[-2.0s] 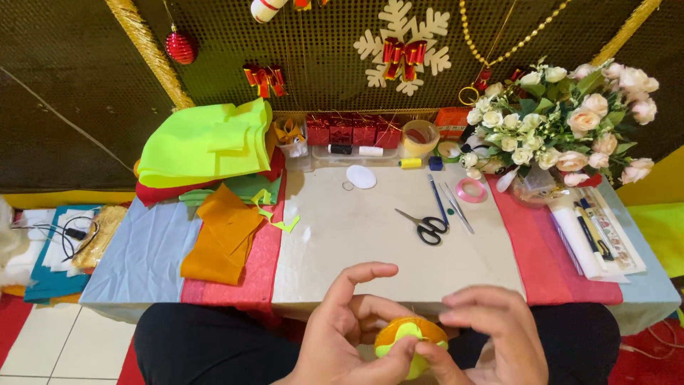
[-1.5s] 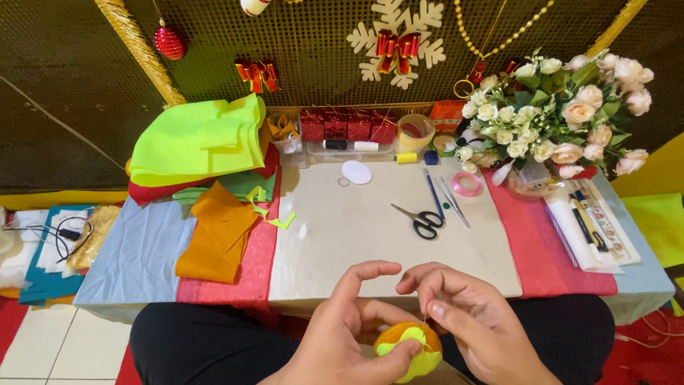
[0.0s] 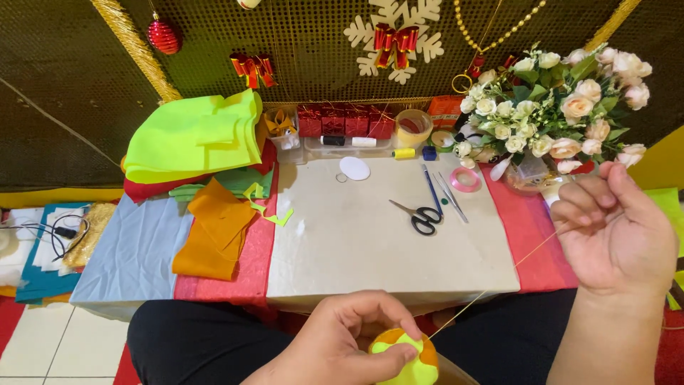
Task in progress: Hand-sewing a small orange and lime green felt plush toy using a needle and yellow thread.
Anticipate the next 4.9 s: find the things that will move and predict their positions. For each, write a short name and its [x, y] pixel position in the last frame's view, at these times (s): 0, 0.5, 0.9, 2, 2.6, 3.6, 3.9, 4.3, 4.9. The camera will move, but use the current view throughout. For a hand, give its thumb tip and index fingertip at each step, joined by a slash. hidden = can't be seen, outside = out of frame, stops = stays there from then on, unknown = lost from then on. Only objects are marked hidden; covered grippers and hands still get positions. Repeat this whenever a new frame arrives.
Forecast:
orange and lime green felt plush toy: [404, 358] [397, 342] [389, 316] [391, 315] [395, 318] [397, 326] [396, 328] stops
sewing needle with yellow thread: [598, 174] [587, 187] [537, 225] [410, 320] [409, 325] [410, 331] [409, 334] [409, 337] [409, 340]
left hand: [405, 357]/[410, 340] [398, 340]/[407, 324] [390, 321]/[374, 269] [393, 330]/[371, 274] [398, 333]/[391, 312] [393, 336]/[375, 321] [398, 341]/[390, 330] [396, 346]/[386, 332] [399, 349]/[388, 334]
right hand: [618, 169]/[612, 172] [603, 197]/[596, 187] [477, 360]/[465, 328] [417, 343]/[424, 338] [419, 339]/[423, 335] [413, 344]/[431, 340] [418, 343]/[431, 342] [422, 349]/[423, 350] [424, 363]/[422, 356]

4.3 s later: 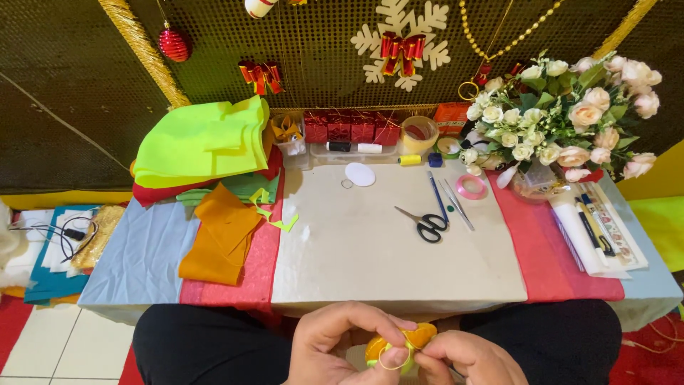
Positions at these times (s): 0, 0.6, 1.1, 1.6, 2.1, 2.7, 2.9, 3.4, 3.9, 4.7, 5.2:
orange and lime green felt plush toy: [401, 343] [402, 345] [404, 345] [395, 340] [395, 334] [383, 317] [378, 277] [367, 257] [358, 248] [395, 292] [399, 293]
sewing needle with yellow thread: [414, 348] [414, 351] [415, 348] [409, 342] [413, 341] [400, 301] [405, 270] [428, 276] [426, 275] [423, 273] [428, 277]
left hand: [401, 359]/[391, 345] [404, 363]/[393, 347] [406, 361]/[393, 344] [391, 348]/[375, 319] [399, 344]/[374, 307] [387, 316]/[363, 250] [384, 296]/[364, 242] [370, 270]/[351, 231] [366, 266]/[343, 230] [401, 310]/[384, 268] [402, 311]/[386, 267]
right hand: [427, 360]/[428, 361] [429, 375]/[427, 367] [426, 361]/[424, 362] outside/[442, 352] [425, 361]/[450, 345] [408, 311]/[403, 308] [409, 284]/[403, 280] [453, 275]/[443, 278] [442, 306]/[422, 287] [415, 311]/[429, 264] [443, 281]/[432, 277]

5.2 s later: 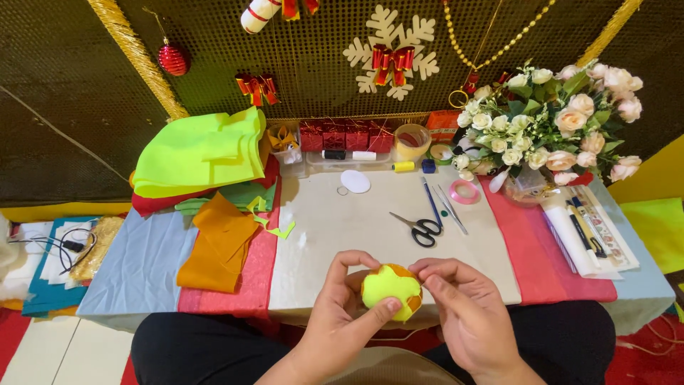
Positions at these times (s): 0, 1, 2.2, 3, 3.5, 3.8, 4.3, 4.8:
orange and lime green felt plush toy: [391, 292] [371, 290] [370, 312] [371, 313] [373, 314] [372, 321] [372, 328] [372, 329]
sewing needle with yellow thread: [420, 277] hidden [402, 331] [399, 329] [402, 325] [404, 328] [406, 335] [401, 344]
left hand: [394, 310]/[378, 267] [373, 306]/[369, 282] [387, 329]/[376, 290] [388, 329]/[375, 292] [390, 329]/[376, 293] [389, 334]/[382, 309] [385, 339]/[380, 313] [379, 325]/[372, 296]
right hand: [434, 280]/[424, 277] outside/[679, 238] [412, 344]/[421, 340] [407, 347]/[415, 342] [410, 341]/[417, 337] [411, 347]/[420, 340] [409, 352]/[421, 347] [408, 356]/[420, 355]

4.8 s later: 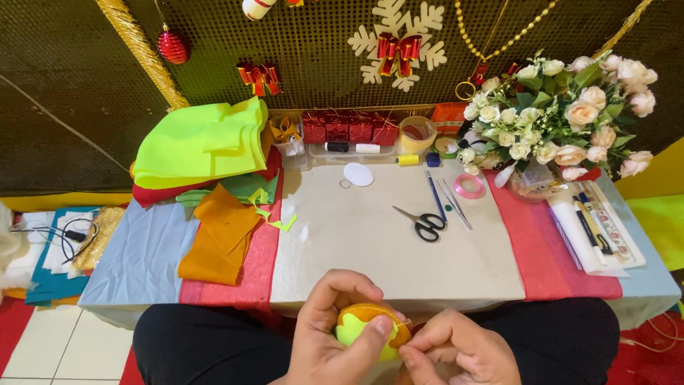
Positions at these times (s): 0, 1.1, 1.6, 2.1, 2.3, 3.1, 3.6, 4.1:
sewing needle with yellow thread: [402, 344] [403, 344] [405, 343] [405, 344] [405, 342] [409, 341] [410, 335] [412, 326]
left hand: [380, 326]/[373, 297] [377, 332]/[383, 319] [381, 333]/[385, 320] [381, 330]/[382, 317] [382, 329]/[385, 316] [384, 329]/[388, 316] [386, 329]/[392, 316] [383, 328]/[375, 280]
right hand: [409, 356]/[421, 356] [409, 356]/[421, 355] [411, 354]/[423, 356] [411, 359]/[424, 358] [412, 355]/[424, 354] [415, 356]/[426, 354] [416, 350]/[427, 345] [407, 361]/[425, 332]

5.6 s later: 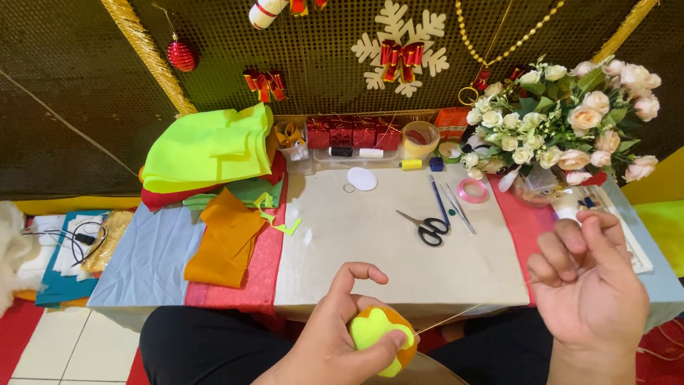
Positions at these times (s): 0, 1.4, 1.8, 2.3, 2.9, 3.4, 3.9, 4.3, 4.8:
orange and lime green felt plush toy: [383, 339] [368, 330] [372, 334] [373, 334] [375, 336] [372, 337] stops
sewing needle with yellow thread: [580, 214] [411, 350] [405, 351] [405, 352] [405, 341] [410, 360] [407, 350] stops
left hand: [394, 344]/[382, 283] [384, 339]/[367, 297] [387, 343]/[371, 300] [388, 344]/[373, 301] [392, 346]/[387, 325] [388, 348]/[383, 325] [381, 350]/[377, 323] [379, 346]/[375, 322] [381, 343]/[374, 320]
right hand: [594, 223]/[590, 216] [417, 362]/[446, 340] [411, 360]/[446, 349] [410, 362]/[447, 351] [412, 356]/[453, 350] [415, 378]/[423, 365] [412, 370]/[417, 370] [406, 369]/[408, 367] [407, 367]/[407, 367]

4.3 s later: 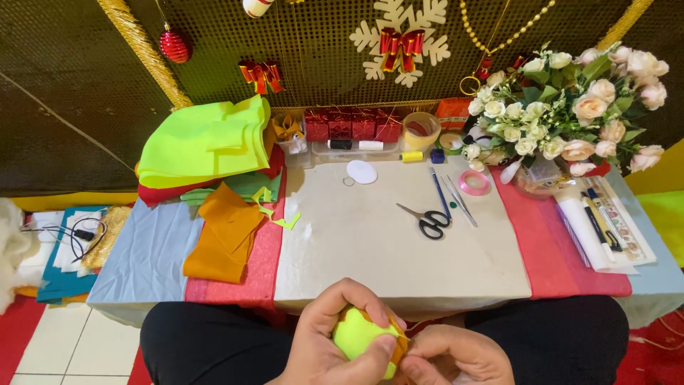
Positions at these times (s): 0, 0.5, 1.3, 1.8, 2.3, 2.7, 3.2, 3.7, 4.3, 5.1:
orange and lime green felt plush toy: [370, 340] [369, 339] [367, 337] [366, 340] [369, 342] [373, 340] [375, 340] [378, 340] [375, 337] [385, 349]
sewing needle with yellow thread: [404, 353] [405, 353] [403, 347] [405, 348] [408, 349] [411, 346] [413, 344] [414, 346] [412, 347] [421, 350]
left hand: [380, 348]/[376, 323] [382, 345]/[376, 322] [380, 342]/[376, 321] [379, 347]/[375, 325] [385, 347]/[376, 326] [386, 345]/[379, 326] [389, 344]/[380, 323] [391, 345]/[383, 326] [385, 343]/[380, 321] [398, 359]/[388, 300]
right hand: [408, 370]/[411, 369] [409, 369]/[410, 369] [402, 360]/[407, 355] [408, 363]/[414, 355] [412, 365]/[417, 366] [412, 361]/[415, 357] [415, 361]/[423, 365] [416, 362]/[424, 365] [410, 359]/[420, 357] [417, 376]/[438, 335]

